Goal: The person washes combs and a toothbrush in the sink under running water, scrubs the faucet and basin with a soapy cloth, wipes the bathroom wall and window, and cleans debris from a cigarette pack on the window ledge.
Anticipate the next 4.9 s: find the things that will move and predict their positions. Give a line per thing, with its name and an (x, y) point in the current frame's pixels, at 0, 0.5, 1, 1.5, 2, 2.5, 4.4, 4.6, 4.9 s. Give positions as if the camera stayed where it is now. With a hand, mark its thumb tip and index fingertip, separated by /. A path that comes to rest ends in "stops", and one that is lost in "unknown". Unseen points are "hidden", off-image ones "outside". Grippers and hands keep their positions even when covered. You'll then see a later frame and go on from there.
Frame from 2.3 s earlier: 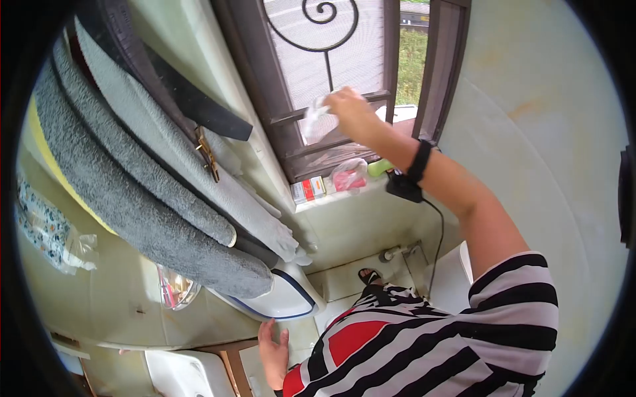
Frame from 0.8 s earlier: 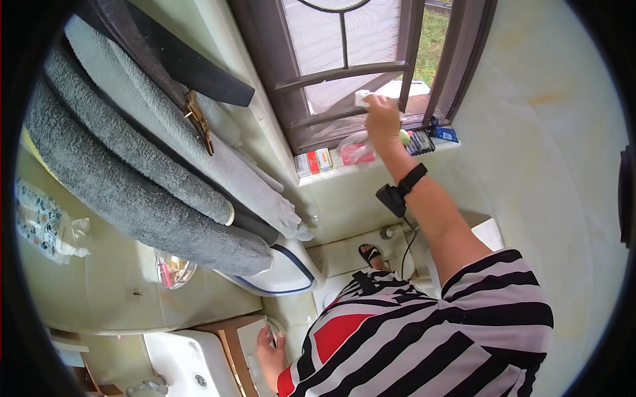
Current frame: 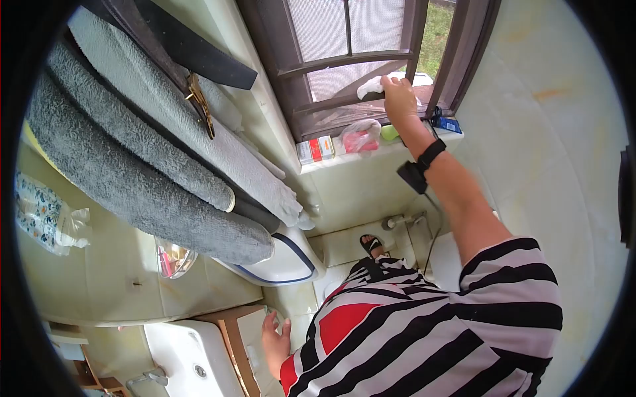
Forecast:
crumpled white wipe: (374, 86) (304, 104) (295, 132) (276, 184) (286, 209) (295, 209) hidden hidden (263, 60)
left hand: (287, 320)/(274, 310) (292, 309)/(277, 297) (286, 294)/(273, 279) (282, 206)/(280, 200) (275, 210)/(272, 199) (285, 210)/(277, 204) unknown
right hand: (389, 87)/(385, 83) (310, 106)/(307, 98) (297, 123)/(292, 99) (291, 177)/(288, 158) (315, 204)/(312, 207) (302, 210)/(293, 196) unknown

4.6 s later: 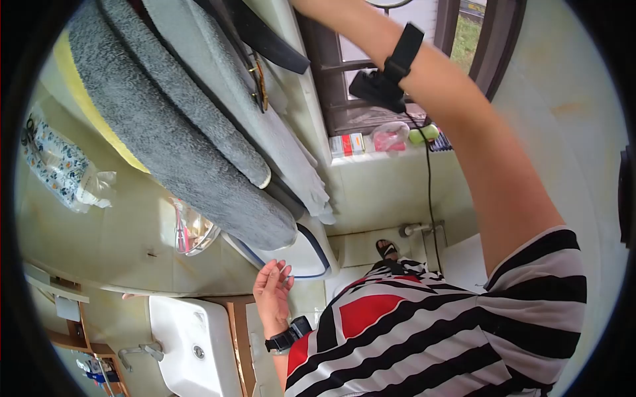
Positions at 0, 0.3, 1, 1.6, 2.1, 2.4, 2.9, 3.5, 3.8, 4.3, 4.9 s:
crumpled white wipe: hidden (311, 54) (418, 91) (424, 110) (416, 114) (412, 117) (382, 126) (339, 128) (377, 125) (396, 125) (398, 125)
left hand: (276, 266)/(275, 259) (285, 262)/(285, 255) (289, 257)/(288, 250) (350, 209)/(344, 197) (415, 151)/(408, 123) (414, 142)/(410, 126) (410, 153)/(406, 139) (398, 156)/(396, 135) (399, 153)/(396, 140) (402, 151)/(395, 136) (404, 156)/(401, 137)
right hand: outside (315, 64)/(315, 61) (421, 96)/(421, 95) (427, 110)/(428, 105) (420, 117)/(421, 115) (414, 119)/(416, 118) (385, 123)/(382, 118) (350, 136)/(345, 130) (387, 128)/(384, 123) (405, 122)/(400, 117) (406, 123)/(401, 117)

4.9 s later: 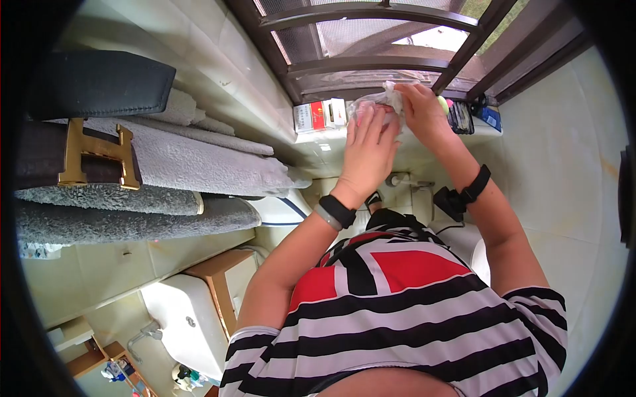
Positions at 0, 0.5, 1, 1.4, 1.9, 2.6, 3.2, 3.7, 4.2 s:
crumpled white wipe: (393, 95) (370, 95) (373, 104) (327, 188) (269, 281) (230, 316) (229, 321) (234, 320) (244, 314)
red and white cigarette pack: (320, 115) (330, 113) (333, 145) (295, 201) (247, 280) (228, 311) (232, 317) (233, 312) (231, 320)
left hand: (395, 144)/(394, 118) (325, 131)/(317, 94) (341, 161)/(320, 131) (306, 221)/(280, 196) (265, 292)/(226, 292) (246, 311)/(222, 328) (246, 314)/(226, 333) (249, 312)/(229, 327) (240, 327)/(217, 332)
right hand: (405, 94)/(398, 85) (377, 114)/(351, 109) (384, 106)/(361, 94) (341, 194)/(308, 204) (279, 272)/(250, 283) (240, 307)/(220, 329) (243, 318)/(233, 335) (242, 313)/(232, 330) (237, 305)/(225, 313)

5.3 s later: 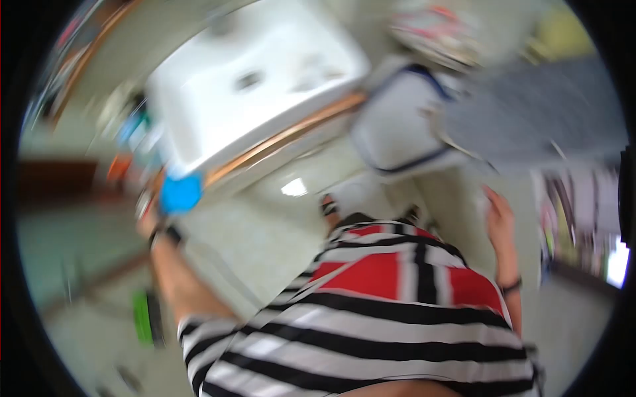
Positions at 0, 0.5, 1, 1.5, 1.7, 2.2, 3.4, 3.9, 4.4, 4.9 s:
crumpled white wipe: (484, 205) (536, 206) (537, 225) (538, 240) (535, 265) (545, 256) (546, 210) (542, 193) (543, 181) (540, 226)
clear plastic bag with pink contents: (546, 219) (546, 219) (546, 219) (546, 219) (547, 224) (542, 202) (500, 175) (498, 171) (504, 179) (543, 199)
left hand: (157, 194)/(153, 203) (188, 183)/(170, 187) unknown
right hand: (493, 205)/(486, 187) (539, 210)/(539, 202) unknown

